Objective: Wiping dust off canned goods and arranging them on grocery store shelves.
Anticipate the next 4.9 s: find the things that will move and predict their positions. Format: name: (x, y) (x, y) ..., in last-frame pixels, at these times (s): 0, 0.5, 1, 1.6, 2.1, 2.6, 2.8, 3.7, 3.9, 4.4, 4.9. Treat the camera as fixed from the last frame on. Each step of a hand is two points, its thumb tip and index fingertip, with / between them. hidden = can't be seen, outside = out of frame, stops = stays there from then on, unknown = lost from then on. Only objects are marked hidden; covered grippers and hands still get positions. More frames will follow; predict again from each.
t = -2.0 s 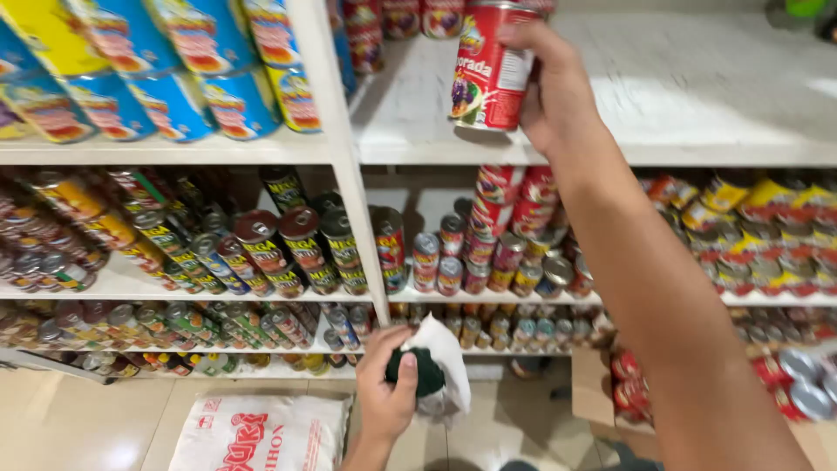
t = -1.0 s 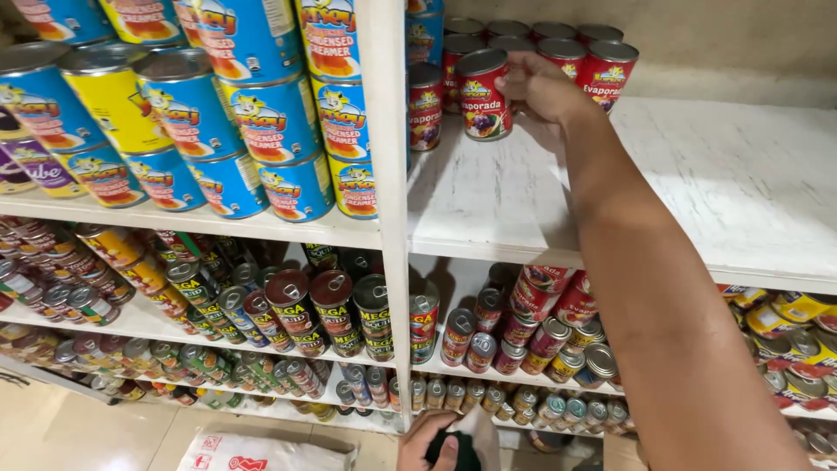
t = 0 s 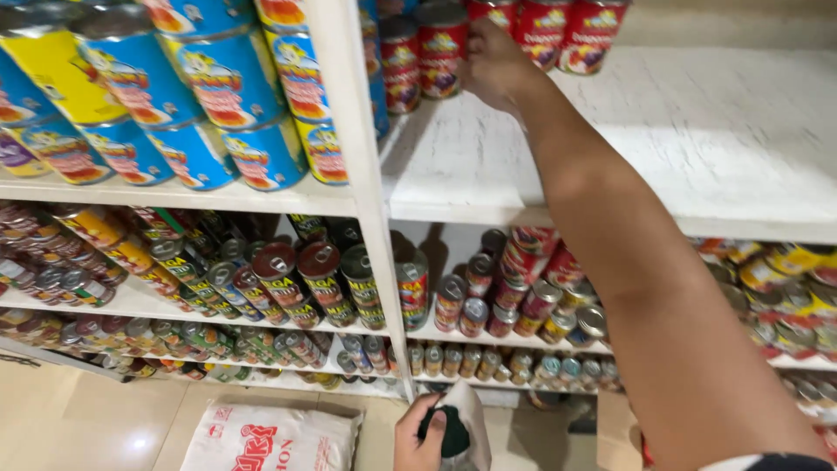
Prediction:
red evaporated milk can: (442, 50) (475, 129) hidden hidden hidden hidden hidden hidden hidden hidden hidden
red evaporated milk can: outside outside outside outside outside outside outside (606, 458) (645, 441) outside outside
white cloth with green scouring pad: (458, 429) outside outside outside outside (651, 460) (627, 461) (565, 440) (621, 440) outside outside
left hand: (440, 418)/(444, 401) outside/(462, 466) unknown
right hand: (461, 69)/(454, 33) (481, 420)/(460, 359) outside (836, 459)/outside outside outside/(671, 446) (645, 462)/(638, 428) (636, 434)/(578, 393) (661, 445)/(622, 402) outside/(733, 440) outside/(721, 432)

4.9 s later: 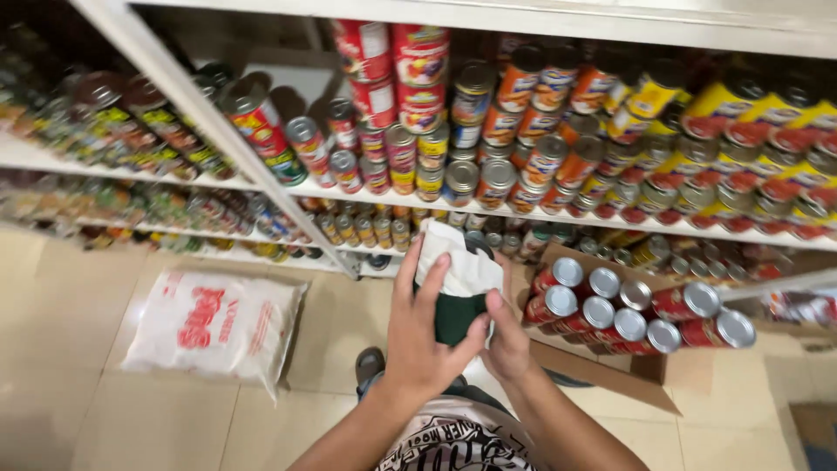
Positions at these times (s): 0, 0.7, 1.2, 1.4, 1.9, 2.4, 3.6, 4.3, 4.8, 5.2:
red evaporated milk can: (476, 281) (391, 260) (230, 223) (226, 196) (271, 181) (343, 145) (223, 149) (281, 218) (353, 247) (468, 286)
white cloth with green scouring pad: (456, 288) (386, 265) (263, 244) (261, 235) (292, 205) (344, 185) (246, 188) (299, 233) (343, 250) (447, 307)
left hand: (482, 321)/(444, 256) (418, 295)/(357, 231) (248, 253)/(253, 206) (262, 248)/(243, 202) (260, 210)/(302, 181) (345, 198)/(306, 162) (226, 193)/(225, 156) (281, 213)/(316, 197) (327, 252)/(355, 195) (447, 333)/(426, 253)
right hand: (492, 296)/(481, 250) (429, 263)/(419, 231) (278, 279)/(319, 210) (293, 253)/(333, 197) (330, 227)/(349, 175) (396, 174)/(374, 147) (286, 222)/(314, 151) (318, 235)/(373, 201) (372, 282)/(423, 238) (462, 305)/(498, 258)

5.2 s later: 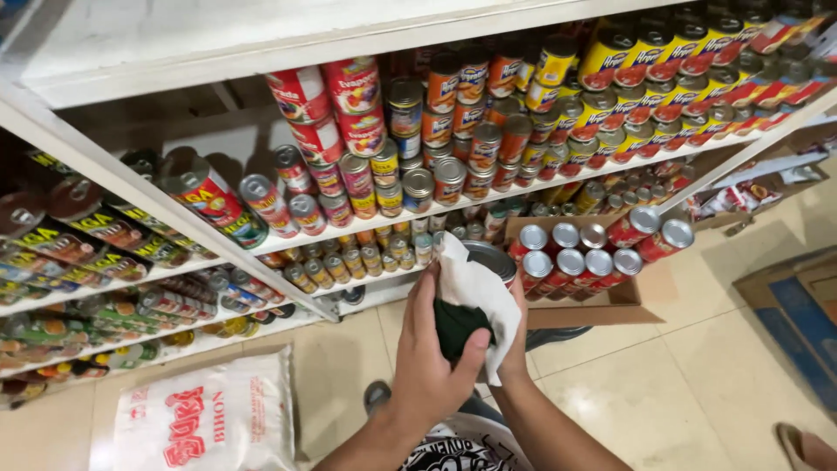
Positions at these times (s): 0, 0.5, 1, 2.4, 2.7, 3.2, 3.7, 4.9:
red evaporated milk can: (489, 281) (551, 322) (568, 302) (361, 291) (358, 286) (319, 312) (331, 300) (515, 234)
white cloth with green scouring pad: (471, 309) (510, 312) (544, 320) (320, 295) (325, 307) (340, 269) (306, 317) (471, 280)
left hand: (480, 331)/(432, 270) (491, 304)/(493, 266) (536, 327)/(515, 282) (282, 277)/(343, 257) (294, 284)/(343, 277) (305, 295)/(341, 275) (313, 296)/(329, 276) (463, 284)/(441, 257)
right hand: (475, 304)/(486, 253) (543, 351)/(561, 275) (574, 329)/(558, 283) (355, 319)/(381, 239) (360, 314)/(387, 232) (321, 366)/(351, 261) (328, 350)/(359, 258) (541, 269)/(524, 199)

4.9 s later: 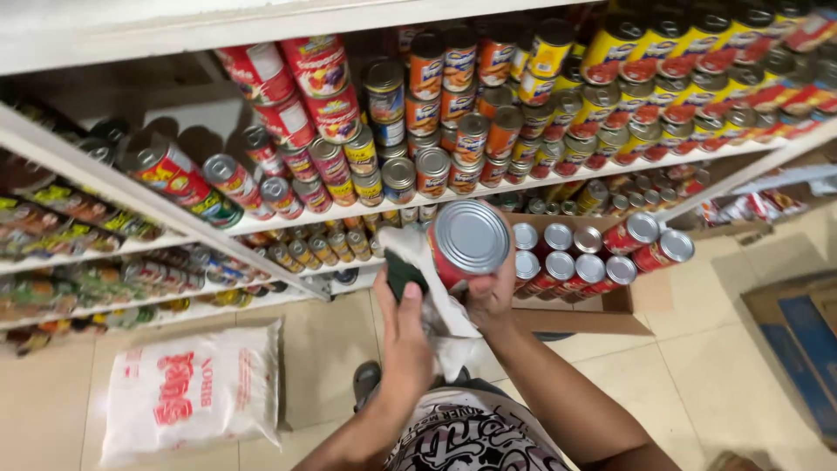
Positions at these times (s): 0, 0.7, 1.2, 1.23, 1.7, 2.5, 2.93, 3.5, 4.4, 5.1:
red evaporated milk can: (466, 246) (438, 307) (323, 287) (319, 290) (282, 311) (231, 311) (215, 311) (255, 267) (346, 195) (385, 183)
white cloth with green scouring pad: (421, 288) (371, 293) (240, 280) (233, 281) (217, 315) (157, 315) (134, 303) (201, 243) (321, 222) (357, 193)
left hand: (409, 292)/(395, 259) (399, 326)/(407, 274) (279, 307)/(266, 280) (274, 314)/(261, 283) (224, 330)/(212, 293) (166, 326)/(125, 263) (134, 318)/(122, 237) (194, 250)/(187, 197) (308, 212)/(304, 177) (365, 179)/(318, 153)
right hand: (482, 290)/(486, 208) (437, 283)/(404, 265) (332, 272)/(301, 252) (328, 277)/(301, 256) (287, 299)/(267, 273) (277, 284)/(262, 267) (266, 284)/(243, 262) (279, 252)/(282, 212) (344, 219)/(361, 138) (423, 158)/(366, 131)

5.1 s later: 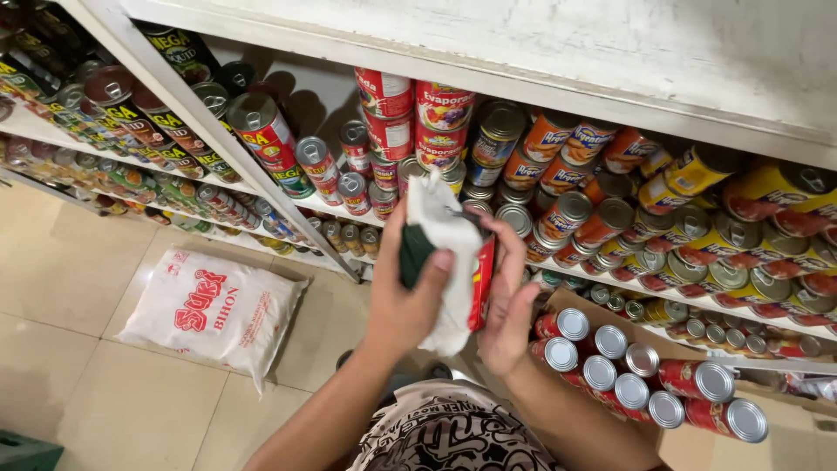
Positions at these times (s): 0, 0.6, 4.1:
red evaporated milk can: (475, 275) (470, 253) outside
white cloth with green scouring pad: (438, 262) (429, 314) (327, 269)
left hand: (453, 254)/(413, 201) (409, 270)/(413, 249) (334, 291)/(323, 259)
right hand: (533, 287)/(476, 213) (463, 280)/(516, 210) outside

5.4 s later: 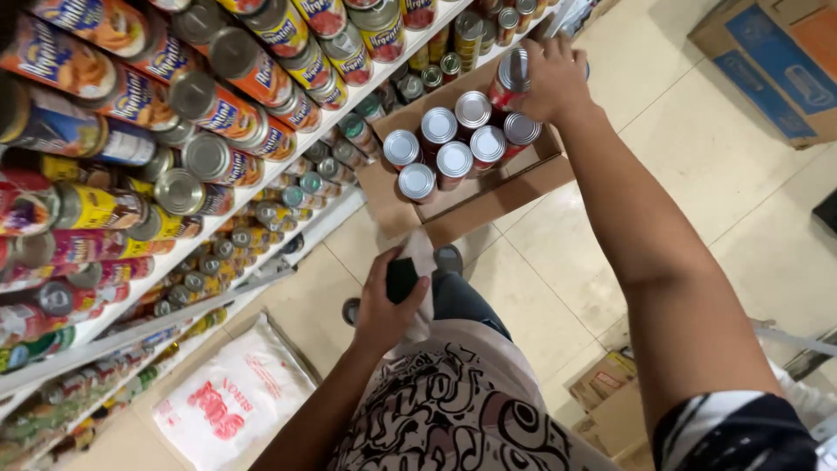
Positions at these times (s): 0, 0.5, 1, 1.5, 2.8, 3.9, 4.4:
red evaporated milk can: (511, 79) (505, 61) (427, 204) outside outside outside outside
white cloth with green scouring pad: (409, 279) (398, 272) (350, 287) (243, 390) (207, 369) (165, 400) outside
left hand: (424, 284)/(400, 252) (413, 272)/(384, 246) (360, 283)/(325, 261) (223, 390)/(209, 354) (258, 376)/(178, 354) (180, 401)/(98, 381) outside
right hand: (513, 105)/(528, 39) (510, 94)/(513, 31) (478, 140)/(450, 138) (275, 347)/(281, 318) (305, 285)/(272, 277) (218, 321)/(171, 328) (185, 357)/(150, 349)

